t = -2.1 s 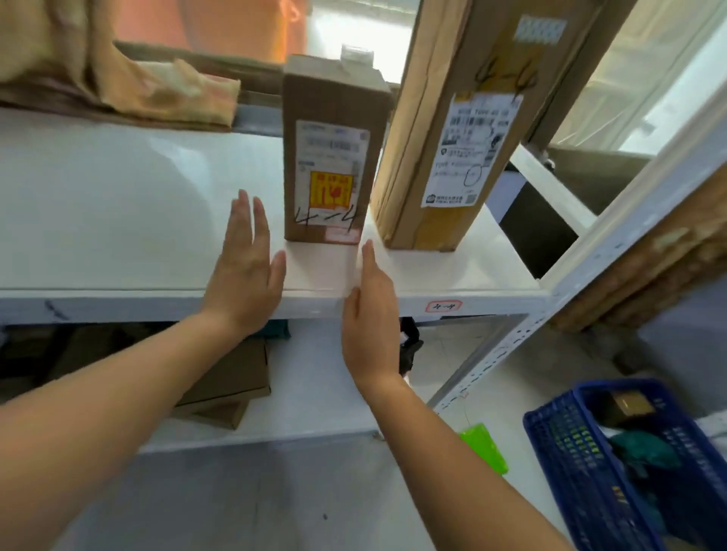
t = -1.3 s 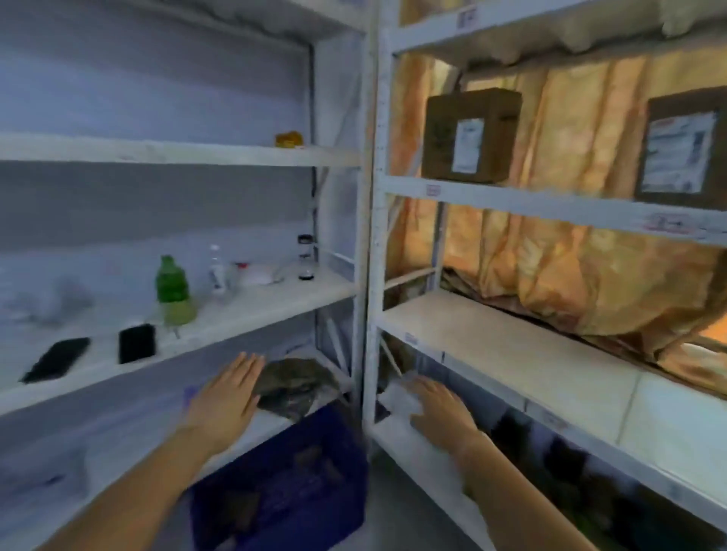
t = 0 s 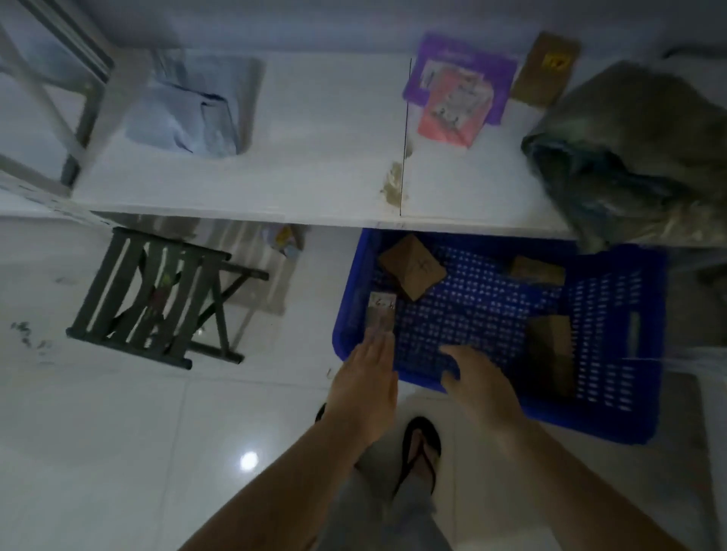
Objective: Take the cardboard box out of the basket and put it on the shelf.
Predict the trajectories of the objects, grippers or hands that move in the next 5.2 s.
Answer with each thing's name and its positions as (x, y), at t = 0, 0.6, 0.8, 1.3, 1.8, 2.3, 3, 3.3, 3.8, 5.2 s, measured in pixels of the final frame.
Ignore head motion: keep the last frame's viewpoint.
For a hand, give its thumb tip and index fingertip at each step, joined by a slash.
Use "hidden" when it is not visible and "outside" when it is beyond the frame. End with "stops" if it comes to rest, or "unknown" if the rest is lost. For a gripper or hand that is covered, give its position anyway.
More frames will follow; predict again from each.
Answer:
small taped cardboard box with white label, marked 4-3: (381, 314) (381, 311) (381, 312) (401, 322) (419, 318) (483, 286) hidden hidden hidden hidden
left hand: (395, 363)/(387, 323) (381, 323)/(366, 318) (382, 325)/(372, 327) (390, 318)/(394, 290) (401, 337)/(400, 320) (449, 326)/(458, 289) unknown
right hand: (442, 366)/(440, 341) (394, 341)/(401, 341) (387, 340)/(386, 343) (416, 330)/(412, 344) (417, 336)/(429, 322) (479, 321)/(485, 314) unknown

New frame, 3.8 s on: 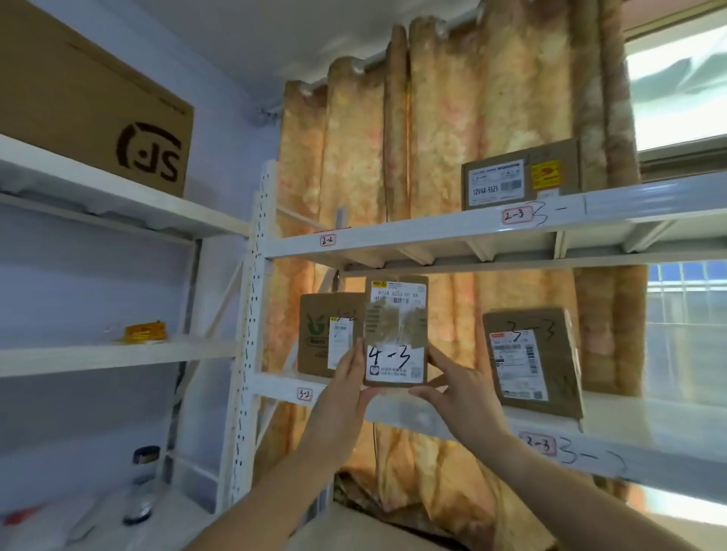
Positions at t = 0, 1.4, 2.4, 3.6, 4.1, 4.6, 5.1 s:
small taped cardboard box with white label, marked 4-3: (395, 331) outside outside outside hidden hidden hidden
left hand: (376, 379)/(359, 331) outside outside outside outside outside outside
right hand: (408, 385)/(415, 331) outside outside outside outside outside outside

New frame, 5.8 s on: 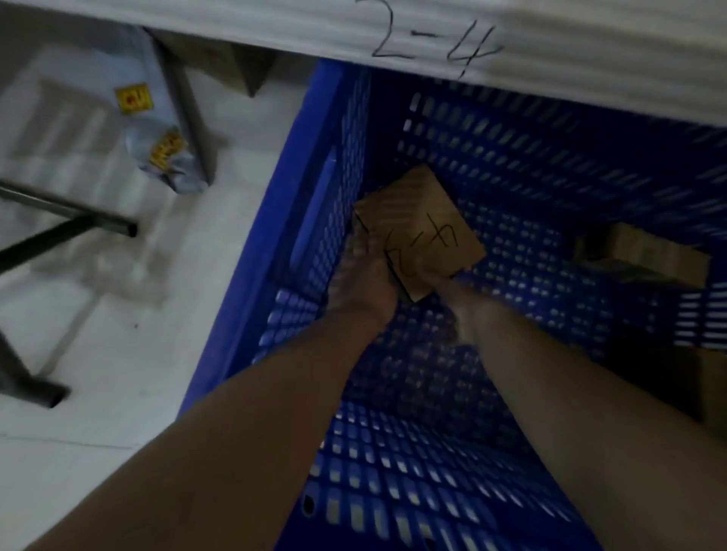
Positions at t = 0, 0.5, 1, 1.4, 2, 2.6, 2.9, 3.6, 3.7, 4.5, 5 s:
plain brown cardboard box marked 4-3: (418, 232) (428, 226) (451, 282) (476, 309) hidden hidden hidden hidden hidden hidden hidden
left hand: (387, 273)/(368, 221) (395, 239)/(395, 178) (391, 275)/(379, 275) (450, 322)/(428, 303) unknown
right hand: (408, 260)/(427, 288) (446, 312)/(442, 313) (502, 301)/(479, 323) (491, 336)/(488, 347) unknown

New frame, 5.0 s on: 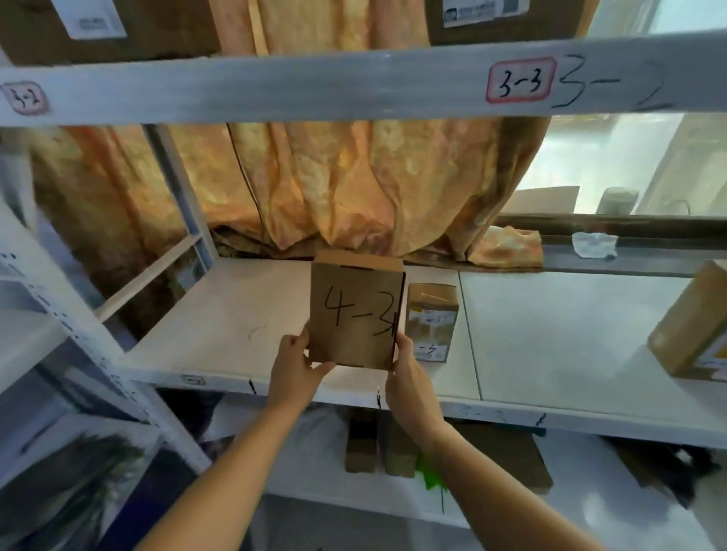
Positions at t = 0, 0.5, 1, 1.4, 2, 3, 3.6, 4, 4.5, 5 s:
plain brown cardboard box marked 4-3: (356, 310) (364, 310) (372, 314) stops
left hand: (334, 360)/(310, 318) (349, 362)/(333, 331) (343, 374)/(324, 336) (168, 417)/(164, 377) unknown
right hand: (394, 369)/(394, 324) (391, 379)/(402, 326) (417, 371)/(408, 361) (240, 396)/(226, 374) unknown

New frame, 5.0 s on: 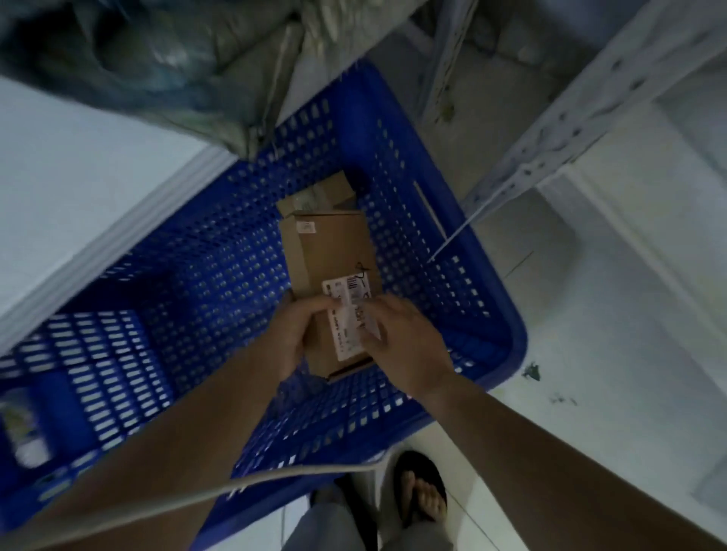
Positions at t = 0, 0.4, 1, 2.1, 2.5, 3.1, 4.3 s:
flat cardboard box with barcode label, marked 4-4: (332, 290) (355, 238) hidden hidden hidden hidden hidden
left hand: (343, 304)/(336, 292) (331, 259)/(334, 241) unknown
right hand: (358, 325)/(355, 301) (433, 296)/(421, 284) unknown

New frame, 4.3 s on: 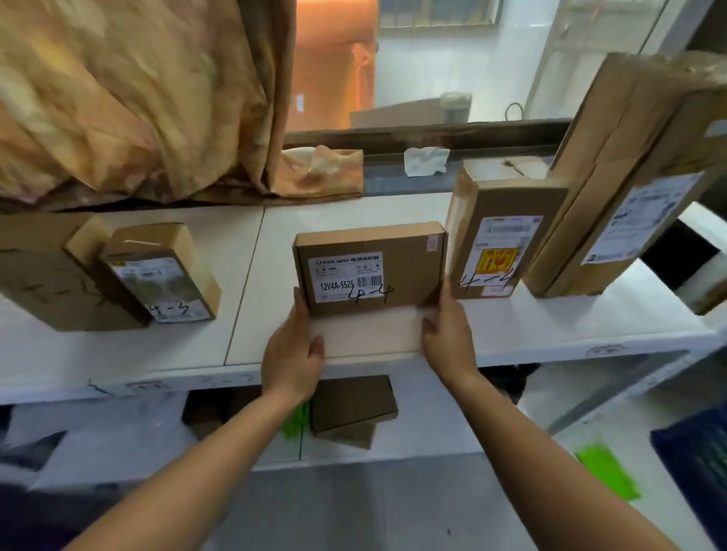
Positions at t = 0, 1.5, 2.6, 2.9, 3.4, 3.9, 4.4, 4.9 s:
left hand: (321, 329)/(300, 280) outside unknown
right hand: (427, 316)/(445, 268) outside outside outside outside outside outside outside

